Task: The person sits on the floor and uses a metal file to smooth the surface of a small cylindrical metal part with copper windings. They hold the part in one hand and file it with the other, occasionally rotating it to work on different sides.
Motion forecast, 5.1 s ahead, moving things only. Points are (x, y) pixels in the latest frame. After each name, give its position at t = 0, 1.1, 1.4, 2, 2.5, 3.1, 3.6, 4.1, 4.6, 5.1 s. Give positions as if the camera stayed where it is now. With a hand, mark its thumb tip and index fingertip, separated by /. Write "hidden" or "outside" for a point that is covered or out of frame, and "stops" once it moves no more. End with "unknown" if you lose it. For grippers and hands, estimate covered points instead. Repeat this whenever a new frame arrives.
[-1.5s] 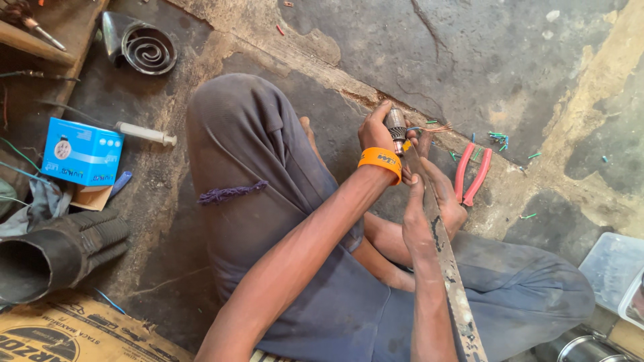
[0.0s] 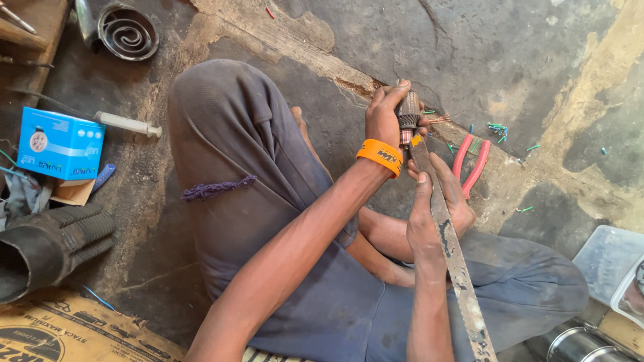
cylindrical motor armature with copper end: (408, 115) (400, 124) (385, 92) (416, 119) (413, 122) (384, 97) (414, 125) (416, 123) (414, 130) (408, 131)
long flat metal blade with yellow tip: (452, 251) (444, 254) (456, 262) (457, 256) (446, 256) (450, 272) (453, 264) (460, 256) (457, 259) (455, 261)
left hand: (402, 83)/(404, 91) (393, 94)/(392, 106) (370, 61)/(376, 71) (413, 84)/(420, 92) (412, 89)/(413, 100) (373, 69)/(379, 82) (410, 91)/(415, 103) (413, 92)/(412, 103) (412, 98)/(409, 108) (407, 98)/(405, 109)
right hand: (424, 174)/(433, 154) (415, 169)/(424, 148) (425, 187)/(430, 168) (432, 185)/(444, 165) (424, 177)/(435, 157) (425, 195)/(431, 176) (429, 187)/(438, 168) (433, 183)/(439, 165) (431, 184)/(436, 167) (426, 184)/(430, 166)

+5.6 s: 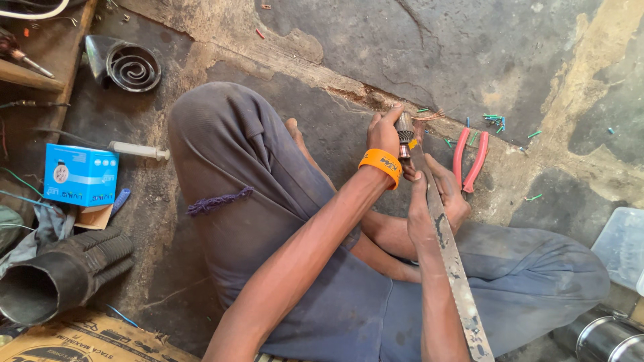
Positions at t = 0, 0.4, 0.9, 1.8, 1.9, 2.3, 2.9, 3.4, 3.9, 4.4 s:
cylindrical motor armature with copper end: (404, 134) (377, 100) (408, 135) (407, 137) (404, 138) (407, 121) (415, 132) (406, 133) (412, 128) (416, 132)
long flat metal blade with yellow tip: (450, 253) (493, 263) (488, 255) (459, 251) (464, 249) (486, 259) (465, 261) (453, 256) (470, 262) (462, 264)
left hand: (397, 104)/(396, 114) (362, 71)/(364, 84) (404, 102)/(408, 110) (401, 107)/(401, 116) (398, 103)/(400, 113) (398, 88)/(422, 102) (409, 101)/(420, 108) (400, 101)/(402, 107) (406, 95)/(411, 102) (409, 99)/(413, 106)
right hand: (419, 175)/(427, 157) (442, 200)/(438, 183) (441, 188)/(443, 169) (426, 176)/(434, 159) (429, 182)/(433, 165) (448, 190)/(455, 169) (433, 186)/(439, 167) (428, 180)/(429, 163) (437, 185)/(442, 167) (432, 184)/(438, 165)

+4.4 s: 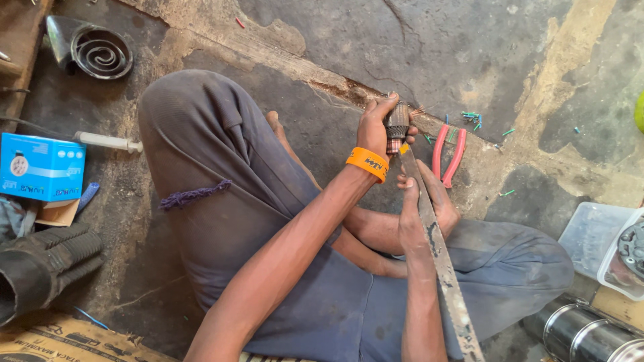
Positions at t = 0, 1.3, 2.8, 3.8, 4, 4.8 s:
long flat metal blade with yellow tip: (441, 256) (443, 256) (440, 255) (456, 259) (447, 266) (442, 263)
left hand: (391, 95)/(394, 103) (385, 97)/(397, 108) (390, 102)/(396, 108) (384, 94)/(392, 103) (390, 108)/(395, 113) (397, 106)/(399, 115)
right hand: (413, 179)/(419, 161) (411, 180)/(416, 163) (414, 180)/(418, 163) (429, 195)/(434, 174) (419, 192)/(425, 172) (417, 191)/(423, 172)

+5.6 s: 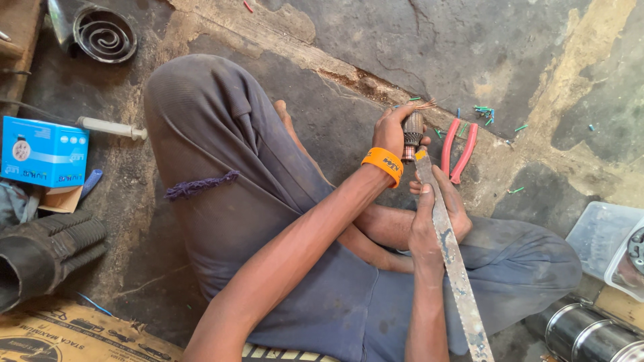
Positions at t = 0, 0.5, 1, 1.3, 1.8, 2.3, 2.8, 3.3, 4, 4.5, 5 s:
cylindrical motor armature with copper end: (412, 135) (409, 139) (384, 95) (400, 122) (408, 130) (410, 136) (402, 124) (414, 135) (407, 131) (412, 130) (414, 136)
long flat metal blade with yellow tip: (452, 257) (439, 258) (442, 270) (452, 266) (447, 257) (441, 254) (461, 263) (452, 261) (441, 263) (446, 270) (430, 261)
left hand: (410, 102)/(414, 108) (404, 110)/(406, 115) (369, 65)/(376, 75) (397, 89)/(412, 101) (405, 98)/(416, 110) (406, 104)/(411, 111) (399, 89)/(413, 100) (418, 101)/(424, 107) (404, 100)/(411, 107) (414, 96)/(423, 106) (414, 104)/(422, 111)
right hand: (428, 187)/(434, 168) (421, 182)/(430, 161) (415, 196)/(422, 174) (428, 189)/(434, 168) (424, 186)/(431, 166) (421, 182)/(432, 160) (434, 192)/(440, 173) (425, 189)/(431, 170) (421, 185)/(426, 164) (424, 193)/(431, 173) (418, 186)/(427, 165)

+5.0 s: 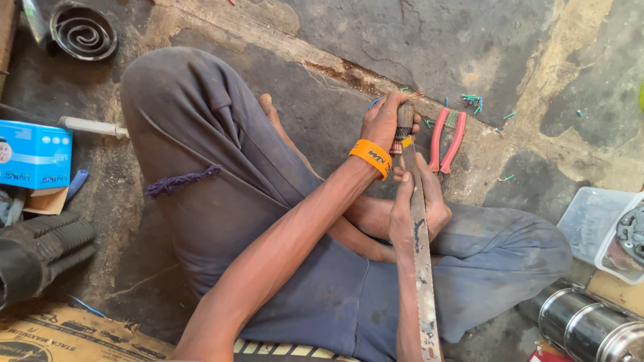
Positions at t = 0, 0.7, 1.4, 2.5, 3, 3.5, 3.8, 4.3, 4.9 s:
cylindrical motor armature with copper end: (404, 127) (402, 125) (406, 127) (362, 80) (399, 121) (400, 122) (398, 128) (392, 114) (403, 127)
long flat metal blade with yellow tip: (422, 250) (450, 251) (456, 256) (444, 265) (447, 249) (441, 251) (436, 249) (439, 254) (432, 250)
left hand: (403, 94)/(411, 102) (400, 93)/(407, 102) (407, 91)/(421, 100) (347, 54)/(363, 58) (395, 88)/(409, 96) (398, 91)/(408, 98) (394, 97)/(402, 106) (388, 78)/(398, 88) (403, 94)/(407, 105)
right hand: (408, 176)/(417, 155) (423, 181)/(426, 161) (428, 182)/(431, 160) (402, 192)/(406, 172) (420, 179)/(424, 156) (418, 177)/(422, 155) (414, 171)/(421, 149) (416, 181)/(423, 159) (412, 173)/(420, 150)

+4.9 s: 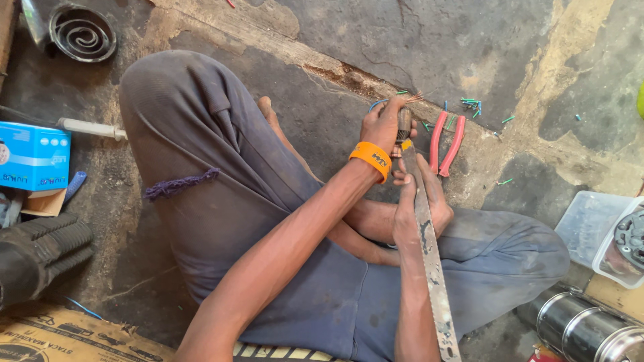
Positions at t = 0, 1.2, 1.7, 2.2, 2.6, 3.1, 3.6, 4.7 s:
cylindrical motor armature with copper end: (402, 130) (383, 107) (398, 129) (397, 131) (396, 133) (370, 91) (399, 128) (403, 133)
long flat metal blade with yellow tip: (431, 253) (447, 259) (438, 259) (427, 250) (423, 248) (453, 267) (436, 257) (429, 250)
left hand: (403, 98)/(406, 108) (373, 74)/(384, 87) (397, 96)/(400, 106) (394, 99)/(394, 109) (392, 100)/(396, 116) (358, 57)/(371, 70) (401, 95)/(413, 106) (401, 100)/(402, 113)
right hand: (411, 177)/(419, 154) (423, 190)/(429, 168) (410, 181)/(415, 161) (408, 176)/(416, 155) (405, 176)/(413, 154) (418, 191)/(421, 171) (416, 184)/(421, 163) (411, 177)/(419, 156)

